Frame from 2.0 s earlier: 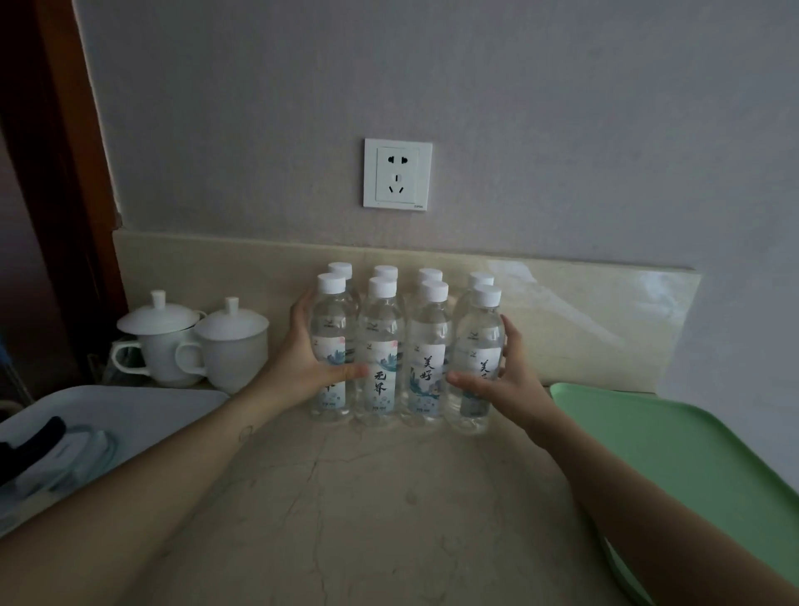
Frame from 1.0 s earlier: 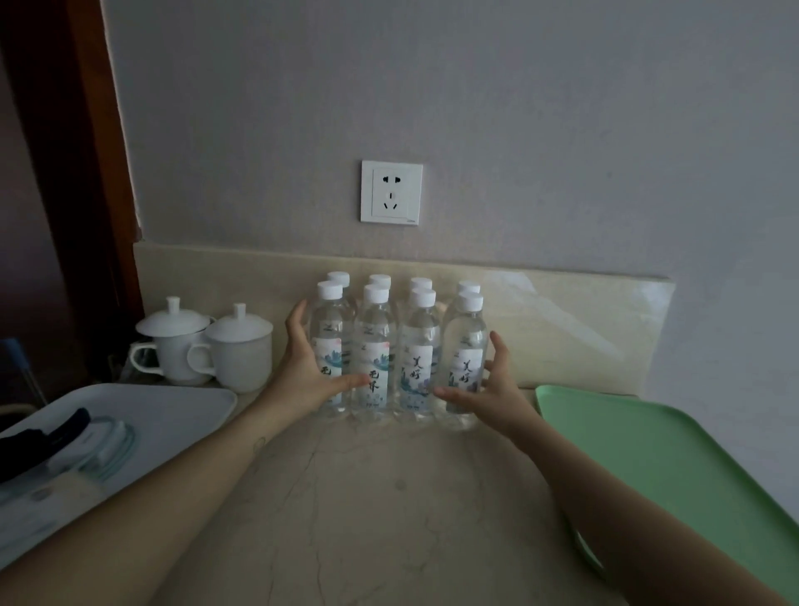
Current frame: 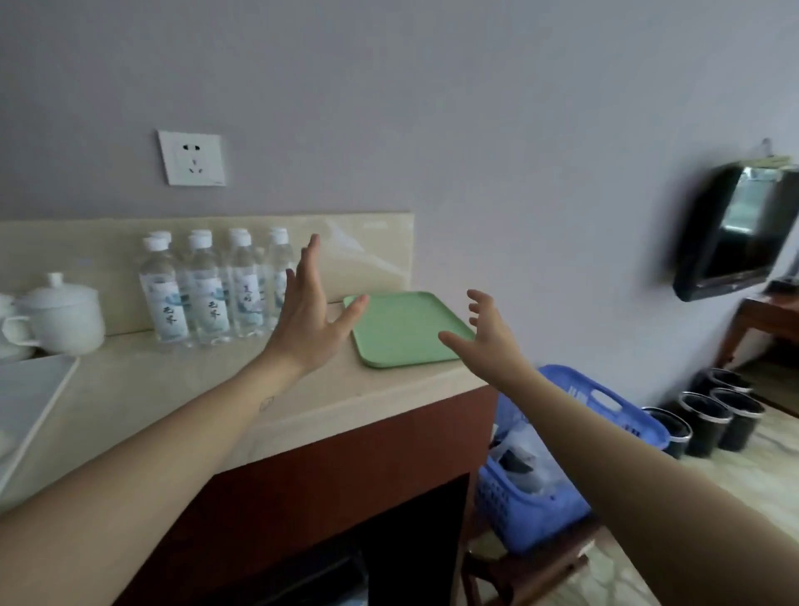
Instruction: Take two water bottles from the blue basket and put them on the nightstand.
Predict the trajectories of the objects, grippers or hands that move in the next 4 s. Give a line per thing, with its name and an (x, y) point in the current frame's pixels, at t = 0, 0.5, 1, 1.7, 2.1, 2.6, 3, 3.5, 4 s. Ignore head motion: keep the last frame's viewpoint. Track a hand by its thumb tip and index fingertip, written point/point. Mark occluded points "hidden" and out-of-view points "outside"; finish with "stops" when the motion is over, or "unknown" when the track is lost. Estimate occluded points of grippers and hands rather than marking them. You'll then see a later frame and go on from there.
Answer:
torn plastic-wrapped pack of bottles: (534, 457) (534, 457) (534, 457) (534, 457) (534, 457) (534, 457) (534, 457) (565, 460) (570, 466)
left hand: (366, 296)/(318, 235) (626, 358)/(598, 288) (740, 406)/(691, 355) (653, 357)/(621, 330) (598, 357)/(576, 339) (573, 359)/(542, 351) (556, 383)/(527, 378) (519, 423)/(510, 427) (550, 436)/(555, 443)
right hand: (440, 333)/(468, 293) (675, 396)/(699, 353) outside (697, 366)/(701, 338) (635, 360)/(632, 340) (600, 354)/(589, 339) (577, 378)/(564, 367) (540, 414)/(529, 414) (534, 438)/(529, 445)

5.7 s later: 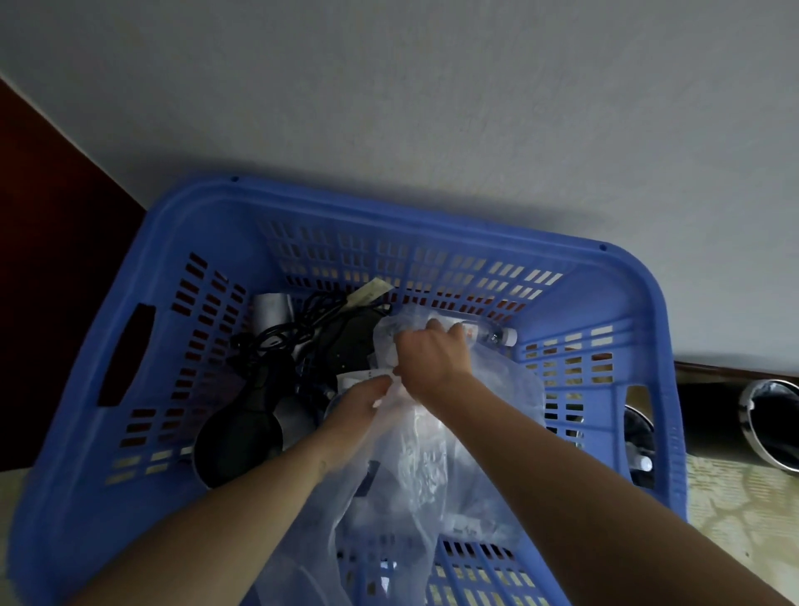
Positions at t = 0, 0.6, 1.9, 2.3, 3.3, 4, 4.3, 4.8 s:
clear water bottle with white cap: (360, 385) (321, 260) hidden hidden hidden hidden hidden hidden
torn plastic-wrapped pack of bottles: (431, 456) (381, 440) hidden hidden hidden hidden hidden hidden
left hand: (407, 394)/(411, 405) (274, 180)/(281, 190) unknown
right hand: (399, 363)/(400, 343) (362, 177)/(370, 168) unknown

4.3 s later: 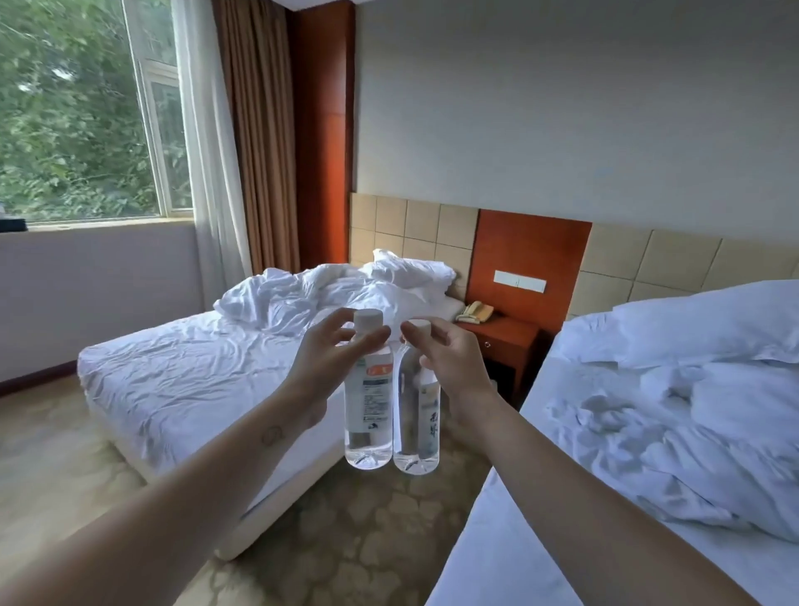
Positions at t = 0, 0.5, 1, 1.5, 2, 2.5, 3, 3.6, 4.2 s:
clear water bottle with white cap: (368, 394) (383, 309) (398, 291) (446, 273) (470, 267) (485, 258) (508, 255) (510, 257) (502, 287)
clear water bottle with white cap: (417, 400) (412, 319) (421, 293) (464, 275) (484, 269) (497, 260) (518, 257) (519, 259) (509, 288)
left hand: (389, 328)/(382, 317) (401, 271)/(399, 267) (415, 265)/(412, 263) (459, 254)/(456, 252) (481, 251)/(478, 251) (496, 246)/(494, 246) (516, 245)/(513, 245) (517, 250)/(514, 250) (508, 285)/(506, 281)
right hand: (401, 324)/(398, 327) (408, 268)/(409, 273) (425, 257)/(426, 257) (464, 248)/(466, 248) (485, 248)/(488, 248) (499, 245)/(502, 245) (516, 245)/(520, 245) (518, 250)/(521, 251) (509, 283)/(512, 283)

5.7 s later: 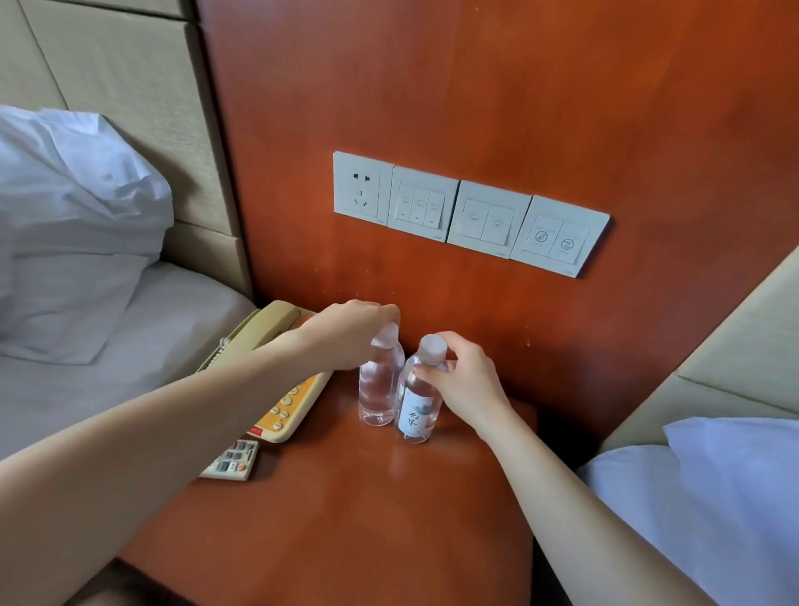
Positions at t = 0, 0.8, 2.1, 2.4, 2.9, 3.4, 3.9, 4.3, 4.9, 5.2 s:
clear water bottle with white cap: (381, 377) (382, 371) (382, 325) (387, 317) stops
clear water bottle with white cap: (422, 391) (424, 374) (416, 329) (419, 321) stops
left hand: (393, 351)/(392, 329) (404, 369)/(398, 314) (395, 309)/(399, 287) (397, 300)/(401, 279) (399, 298)/(403, 276) (399, 298)/(403, 276) (398, 296)/(403, 269) (395, 324)/(388, 264) (395, 318)/(387, 275) (386, 323)/(383, 267)
right hand: (415, 361)/(420, 346) (415, 350)/(426, 324) (417, 311)/(417, 288) (420, 303)/(419, 284) (421, 304)/(433, 270) (422, 300)/(428, 275) (419, 301)/(427, 275) (416, 315)/(447, 287) (426, 324)/(443, 300) (418, 327)/(445, 302)

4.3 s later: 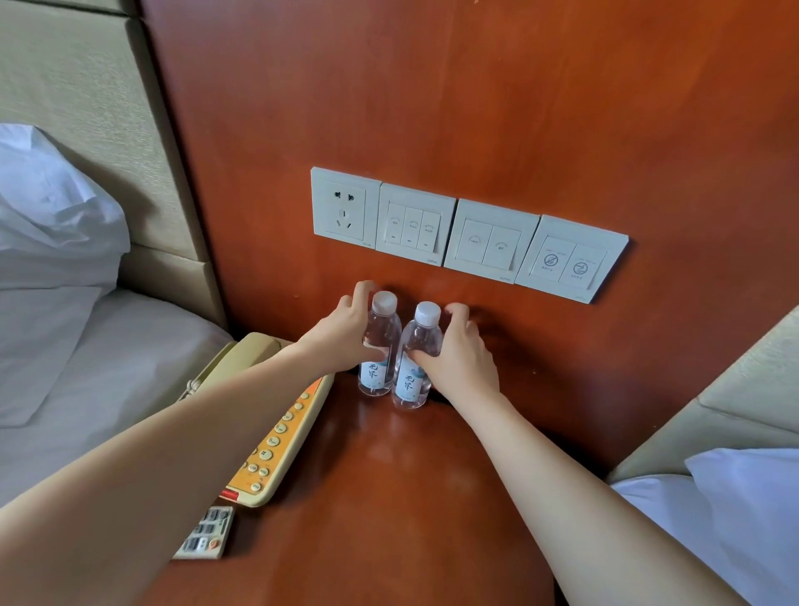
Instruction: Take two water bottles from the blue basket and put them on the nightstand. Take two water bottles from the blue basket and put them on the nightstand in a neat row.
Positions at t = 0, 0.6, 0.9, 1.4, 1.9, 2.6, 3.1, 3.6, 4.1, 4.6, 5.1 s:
clear water bottle with white cap: (378, 346) (381, 346) (379, 347) (392, 362) (392, 362) (392, 362) hidden hidden hidden hidden hidden
clear water bottle with white cap: (417, 357) (418, 358) (417, 360) (398, 374) (429, 277) hidden hidden hidden hidden hidden hidden
left hand: (388, 357)/(378, 289) (388, 349)/(376, 301) (378, 356)/(372, 292) (325, 340)/(324, 284) (357, 124)/(388, 88) unknown
right hand: (411, 347)/(445, 312) (423, 355)/(440, 327) (414, 360)/(442, 329) (402, 356)/(425, 329) (646, 165)/(627, 171) unknown

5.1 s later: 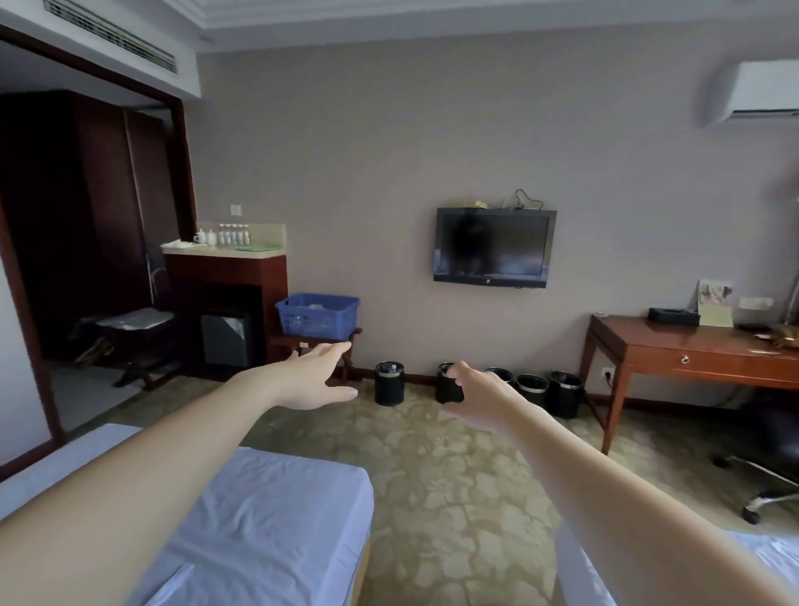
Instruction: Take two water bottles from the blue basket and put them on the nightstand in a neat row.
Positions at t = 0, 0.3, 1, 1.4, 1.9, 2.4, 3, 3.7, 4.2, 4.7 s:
left hand: (357, 389)/(350, 339) (339, 358)/(333, 321) (407, 310)/(400, 294) (410, 300)/(413, 296) (387, 279)/(389, 277) (379, 278)/(381, 276) (367, 269)/(368, 267) (322, 261)/(322, 259) (316, 259)/(317, 258) (312, 262)/(312, 261)
right hand: (442, 404)/(451, 372) (416, 380)/(414, 353) (427, 315)/(432, 304) (435, 298)/(433, 293) (407, 287)/(405, 283) (398, 283)/(396, 280) (380, 275)/(377, 273) (332, 265)/(329, 264) (327, 262)/(325, 261) (325, 264)/(323, 264)

